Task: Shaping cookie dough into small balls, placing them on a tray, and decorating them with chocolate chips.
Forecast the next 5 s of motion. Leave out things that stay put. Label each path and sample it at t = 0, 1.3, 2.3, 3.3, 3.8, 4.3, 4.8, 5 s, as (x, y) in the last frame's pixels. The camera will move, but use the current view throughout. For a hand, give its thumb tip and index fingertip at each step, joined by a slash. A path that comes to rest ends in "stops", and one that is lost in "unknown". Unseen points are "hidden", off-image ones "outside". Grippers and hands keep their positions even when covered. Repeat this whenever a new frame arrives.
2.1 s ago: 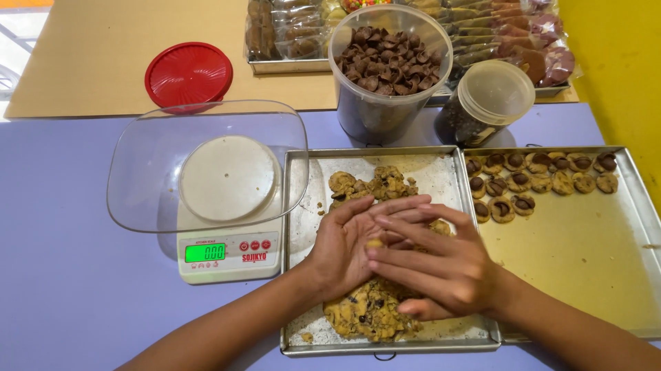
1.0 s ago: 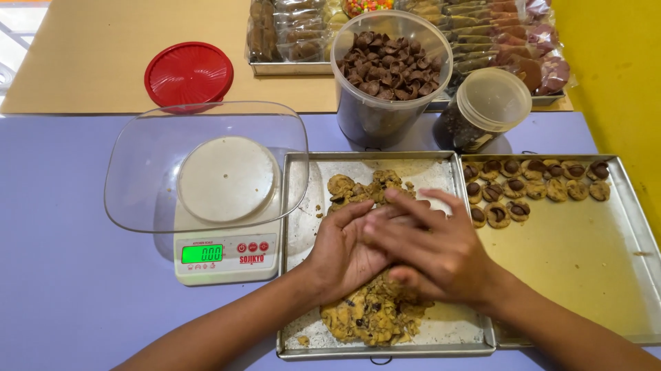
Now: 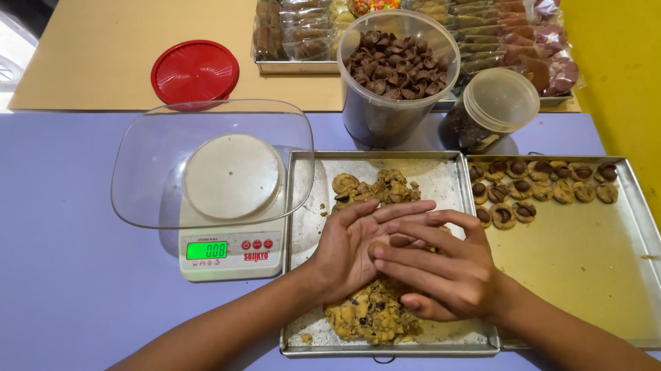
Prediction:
small cookie dough ball: (377, 249) hidden hidden (366, 233) (436, 215) (563, 211) (549, 209) (548, 210)
left hand: (381, 203)/(431, 207) (326, 179)/(411, 177) (355, 160)/(419, 154) (348, 181)/(399, 176) (348, 176)/(406, 173) (348, 172)/(412, 172) stops
right hand: (397, 295)/(374, 258) (329, 300)/(304, 201) (352, 245)/(321, 158) (373, 242)/(362, 213) (451, 222)/(442, 204) (573, 205)/(578, 205) (556, 207)/(563, 211) (548, 220)/(559, 212)

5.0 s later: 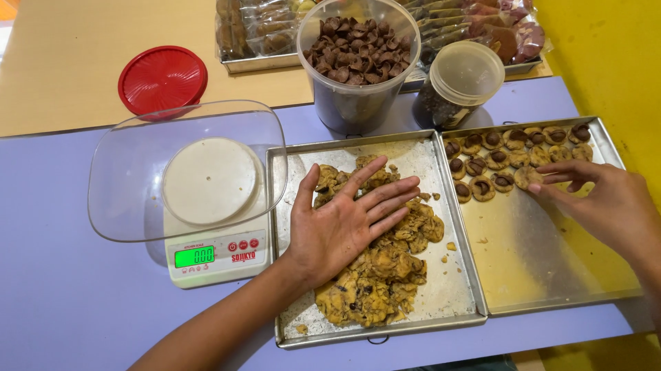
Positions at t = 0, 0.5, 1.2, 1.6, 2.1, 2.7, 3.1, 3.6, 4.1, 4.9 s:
right hand: (530, 187)/(541, 178) (528, 195)/(534, 173) (524, 193)/(522, 175) (522, 193)/(520, 176) (494, 129)/(490, 85) (348, 28)/(334, 17) (341, 33)/(336, 19) (350, 31)/(341, 24) (354, 19)/(345, 11) (353, 28)/(351, 21)

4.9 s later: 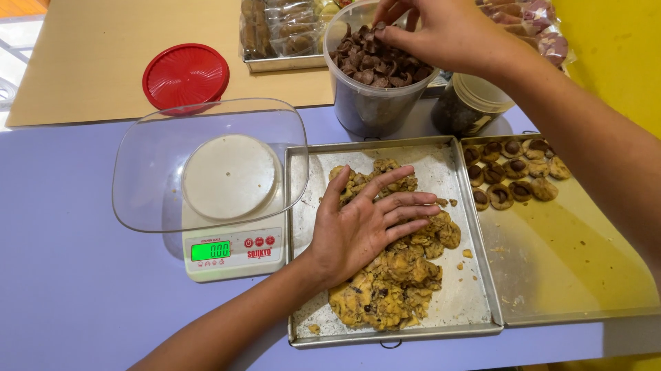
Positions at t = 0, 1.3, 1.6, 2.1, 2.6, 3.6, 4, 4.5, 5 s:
brown chocolate chip: (380, 28) (582, 172) (568, 180) (547, 164) (538, 168) (541, 163) stops
right hand: (380, 33)/(378, 25) (579, 172)/(584, 165) (568, 179)/(569, 172) (549, 166)/(552, 158) (561, 174)/(544, 165) (422, 46)/(409, 35) (395, 45)/(370, 34) (395, 51)/(385, 42) (436, 30)/(440, 18)

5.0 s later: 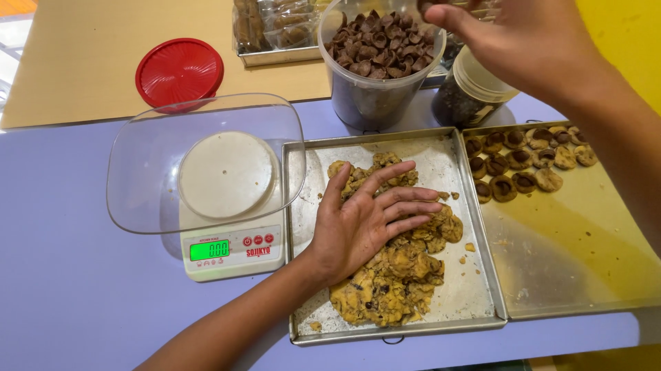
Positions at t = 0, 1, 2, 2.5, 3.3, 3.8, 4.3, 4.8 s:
brown chocolate chip: (426, 8) (566, 156) stops
brown chocolate chip: hidden hidden hidden hidden hidden hidden (438, 10) (613, 136)
right hand: (436, 15)/(439, 3) (572, 158)/(570, 145) (572, 154)/(575, 146) (511, 56)/(534, 42) (388, 41)/(376, 29) (393, 41)/(388, 29) (445, 6)/outside (617, 137)/(624, 133)

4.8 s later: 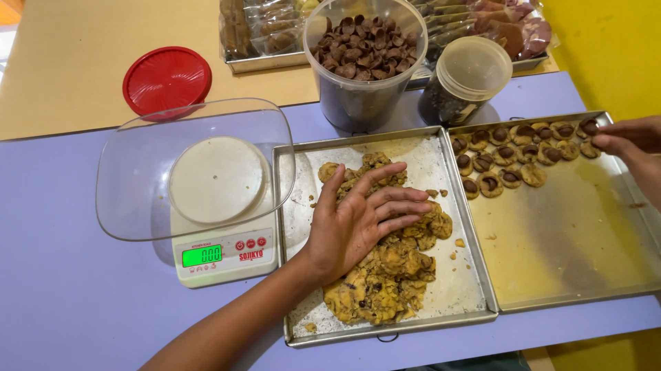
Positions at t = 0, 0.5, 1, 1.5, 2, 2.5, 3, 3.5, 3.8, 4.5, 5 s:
brown chocolate chip: (592, 130) (581, 147) (570, 148) stops
left hand: (344, 165)/(408, 168) (345, 165)/(408, 169) (345, 165)/(408, 168) (344, 166)/(407, 169) (345, 166)/(408, 169) (346, 166)/(407, 168) (346, 166)/(408, 169) (349, 167)/(408, 169) (353, 167)/(407, 169) stops
right hand: (596, 131)/(602, 127) (581, 144)/(581, 138) (577, 147)/(575, 140) (581, 156)/(571, 144) (585, 143)/(582, 133) (584, 147)/(585, 140) (585, 152)/(590, 143) (579, 157)/(589, 145) (572, 163)/(579, 152) (576, 162)/(579, 154) (580, 154)/(576, 147)

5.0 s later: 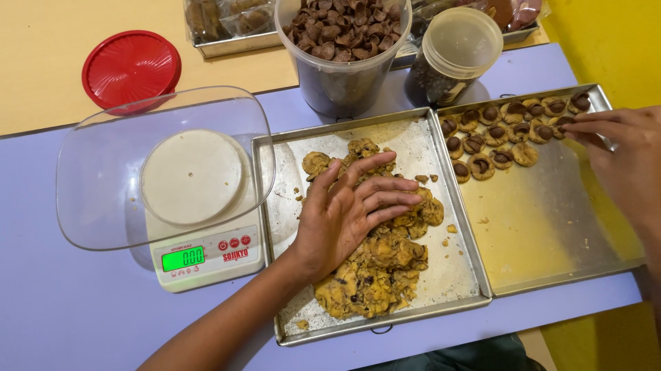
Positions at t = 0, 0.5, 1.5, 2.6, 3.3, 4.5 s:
right hand: (572, 130)/(568, 124) (566, 129)/(568, 126) (570, 127)/(563, 120) (394, 11)/(406, 3) (376, 12)/(359, 16) (354, 23)/(352, 15)

